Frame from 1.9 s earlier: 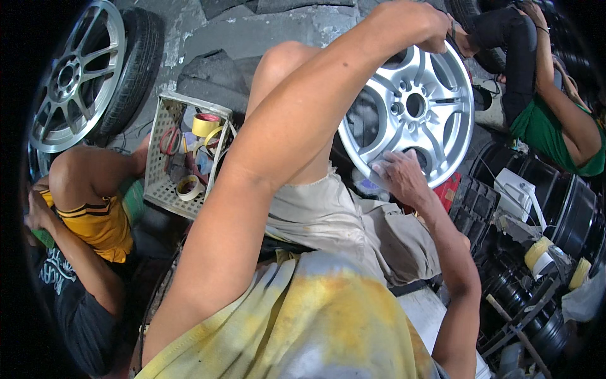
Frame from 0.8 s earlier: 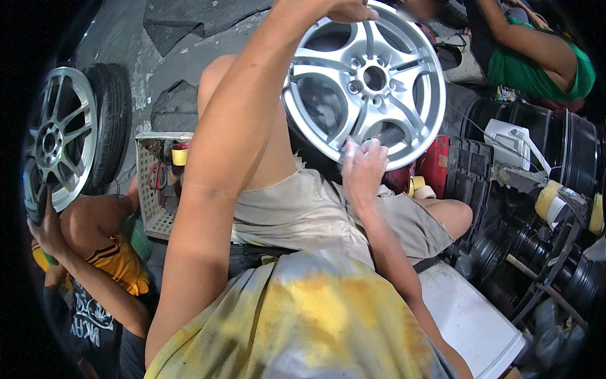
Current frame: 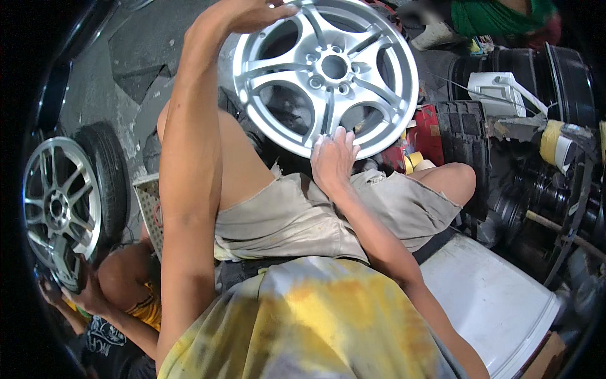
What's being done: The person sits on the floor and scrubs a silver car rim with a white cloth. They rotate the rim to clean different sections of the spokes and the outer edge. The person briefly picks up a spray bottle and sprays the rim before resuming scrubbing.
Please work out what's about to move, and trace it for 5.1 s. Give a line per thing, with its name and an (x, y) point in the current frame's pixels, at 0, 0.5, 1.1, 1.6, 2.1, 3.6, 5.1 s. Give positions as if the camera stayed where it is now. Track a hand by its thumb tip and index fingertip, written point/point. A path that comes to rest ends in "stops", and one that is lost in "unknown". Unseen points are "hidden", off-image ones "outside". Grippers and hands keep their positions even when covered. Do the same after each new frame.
silver five-spoke car rim: (332, 67) (335, 67) (336, 69) (333, 68) (330, 68) (310, 66) (331, 66)
small grey-white scrubbing cloth: (324, 140) (318, 137) (327, 101) (328, 96) (366, 110) (337, 93) (414, 106)
left hand: (297, 12)/(280, 10) (283, 22)/(265, 16) (293, 25)/(277, 18) (293, 19)/(279, 14) (303, 36)/(289, 31) (237, 27)/(241, 22) (288, 57)/(276, 72)
right hand: (318, 142)/(323, 147) (314, 136)/(318, 138) (321, 112)/(323, 114) (324, 98)/(328, 103) (365, 112)/(367, 120) (332, 97)/(335, 101) (413, 97)/(406, 103)

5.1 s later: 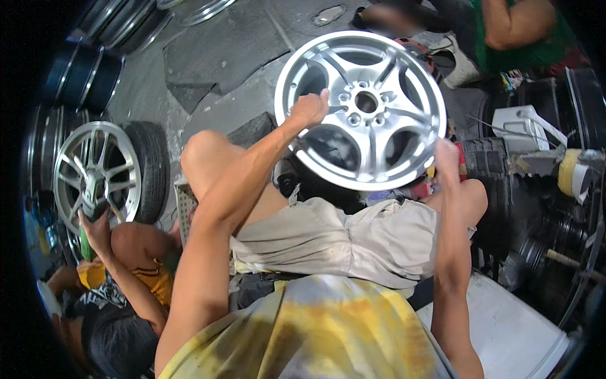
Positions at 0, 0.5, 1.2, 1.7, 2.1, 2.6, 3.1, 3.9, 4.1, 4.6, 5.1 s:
silver five-spoke car rim: (365, 103) (362, 103) (350, 102) (341, 102) (345, 101) (345, 100) (351, 100) (371, 105) stops
small grey-white scrubbing cloth: (440, 144) (417, 110) (369, 130) (366, 130) (367, 131) (363, 148) (353, 166) (347, 147) (350, 139) (347, 155) (357, 127)
left hand: (327, 92)/(316, 105) (349, 88)/(334, 91) (347, 50)/(336, 53) (315, 35)/(302, 42) (323, 35)/(309, 41) (319, 41)/(309, 47) (316, 41)/(305, 45) (318, 51)/(309, 50) (323, 53)/(313, 50) (317, 58)/(308, 55) (325, 62)/(314, 55)
right hand: (440, 135)/(433, 141) (427, 112)/(421, 118) (366, 131)/(368, 127) (362, 128)/(366, 134) (362, 130)/(365, 135) (358, 144)/(363, 153) (348, 164)/(346, 163) (341, 158)/(342, 155) (341, 150)/(344, 146) (340, 166)/(348, 156) (349, 133)/(351, 137)

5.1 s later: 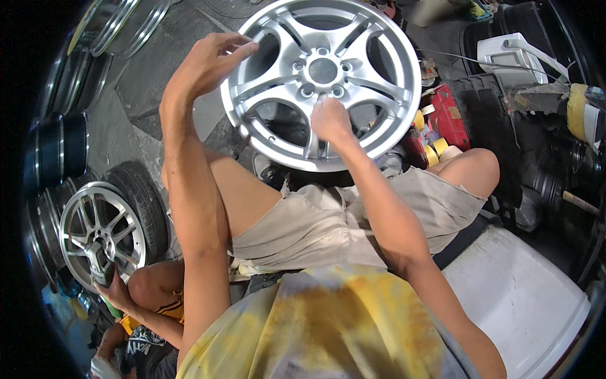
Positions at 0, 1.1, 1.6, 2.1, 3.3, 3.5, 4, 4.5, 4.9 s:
silver five-spoke car rim: (323, 73) (277, 92) (285, 90) (290, 89) stops
small grey-white scrubbing cloth: (323, 99) (338, 112) (346, 143) (344, 105) (336, 143) (338, 156) (337, 146) (337, 139) (336, 151)
left hand: (254, 48)/(244, 43) (222, 46)/(218, 49) (239, 33)/(228, 36) (246, 32)/(236, 33) (239, 35)/(232, 35) (240, 33)/(234, 34) (244, 36)/(237, 39) (241, 36)/(237, 35) (241, 41)/(243, 36)
right hand: (315, 109)/(320, 112) (340, 115)/(336, 110) (352, 139)/(364, 138) (348, 110)/(342, 101) (333, 152)/(343, 144) (332, 158)/(342, 152) (336, 153)/(339, 147) (336, 146)/(340, 141) (336, 157)/(340, 149)

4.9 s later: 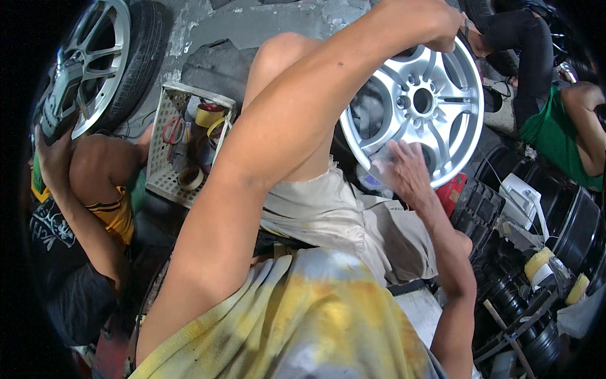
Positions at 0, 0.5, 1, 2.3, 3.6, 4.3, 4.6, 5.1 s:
silver five-spoke car rim: (421, 100) (421, 101) (421, 103) (424, 103) (435, 107) (435, 108) (435, 110) (418, 98)
small grey-white scrubbing cloth: (383, 161) (392, 149) (390, 151) (417, 124) (405, 128) (397, 122) (384, 151) (385, 152)
left hand: (437, 38)/(435, 33) (445, 42)/(439, 35) (446, 41)/(438, 30) (448, 45)/(432, 31) (439, 47)/(424, 30) (438, 49)/(423, 31) (435, 69)/(423, 54) (379, 106)/(391, 114)
right hand: (380, 166)/(384, 161) (391, 152)/(399, 153) (389, 155)/(393, 155) (411, 128)/(414, 124) (401, 127)/(402, 130) (399, 119)/(398, 123) (381, 150)/(382, 152) (380, 159)/(393, 147)

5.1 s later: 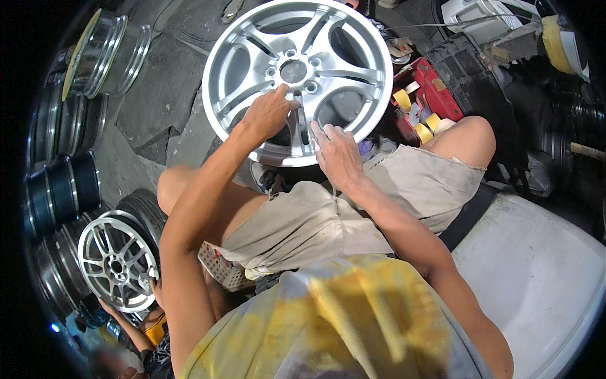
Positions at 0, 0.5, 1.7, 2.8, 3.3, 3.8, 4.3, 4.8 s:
silver five-spoke car rim: (294, 73) (294, 73) (297, 70) (278, 81) stops
small grey-white scrubbing cloth: (315, 135) (302, 139) (311, 139) (314, 142) (321, 128) (319, 143) stops
left hand: (279, 113)/(297, 104) (269, 98)/(285, 89) (262, 109)/(246, 96) (240, 90)/(227, 83) (236, 75)/(219, 72) (211, 74)/(199, 71) (203, 78)/(194, 77) (212, 79)/(202, 75)
right hand: (317, 144)/(316, 125) (300, 143)/(302, 143) (311, 146)/(317, 147) (310, 146)/(318, 148) (317, 131)/(322, 137) (315, 146)/(323, 148) stops

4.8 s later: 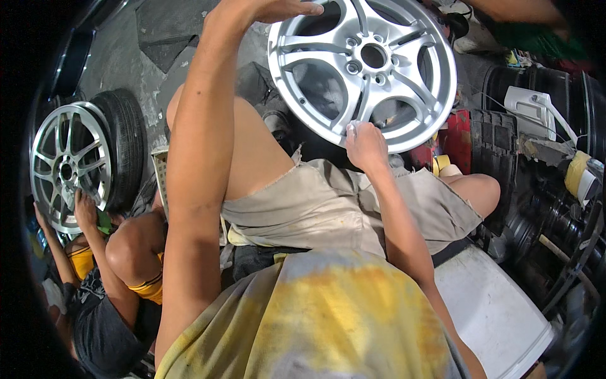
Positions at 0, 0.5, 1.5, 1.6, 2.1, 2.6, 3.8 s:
silver five-spoke car rim: (371, 58) (373, 57) (377, 58) (376, 56) (376, 57) (374, 56) (363, 41)
small grey-white scrubbing cloth: (352, 127) (349, 132) (360, 89) (356, 97) (360, 90) (362, 109) (360, 60)
left hand: (318, 10)/outside (316, 14)/(297, 6) (329, 25)/(308, 7) (326, 23)/(304, 4) (336, 28)/(314, 7) (343, 49)/(327, 32) (374, 154)/(366, 130)
right hand: (349, 129)/(352, 136) (348, 128)/(350, 136) (349, 102)/(352, 105) (350, 105)/(352, 110) (356, 103)/(359, 105) (365, 112)/(364, 121) (368, 73)/(350, 58)

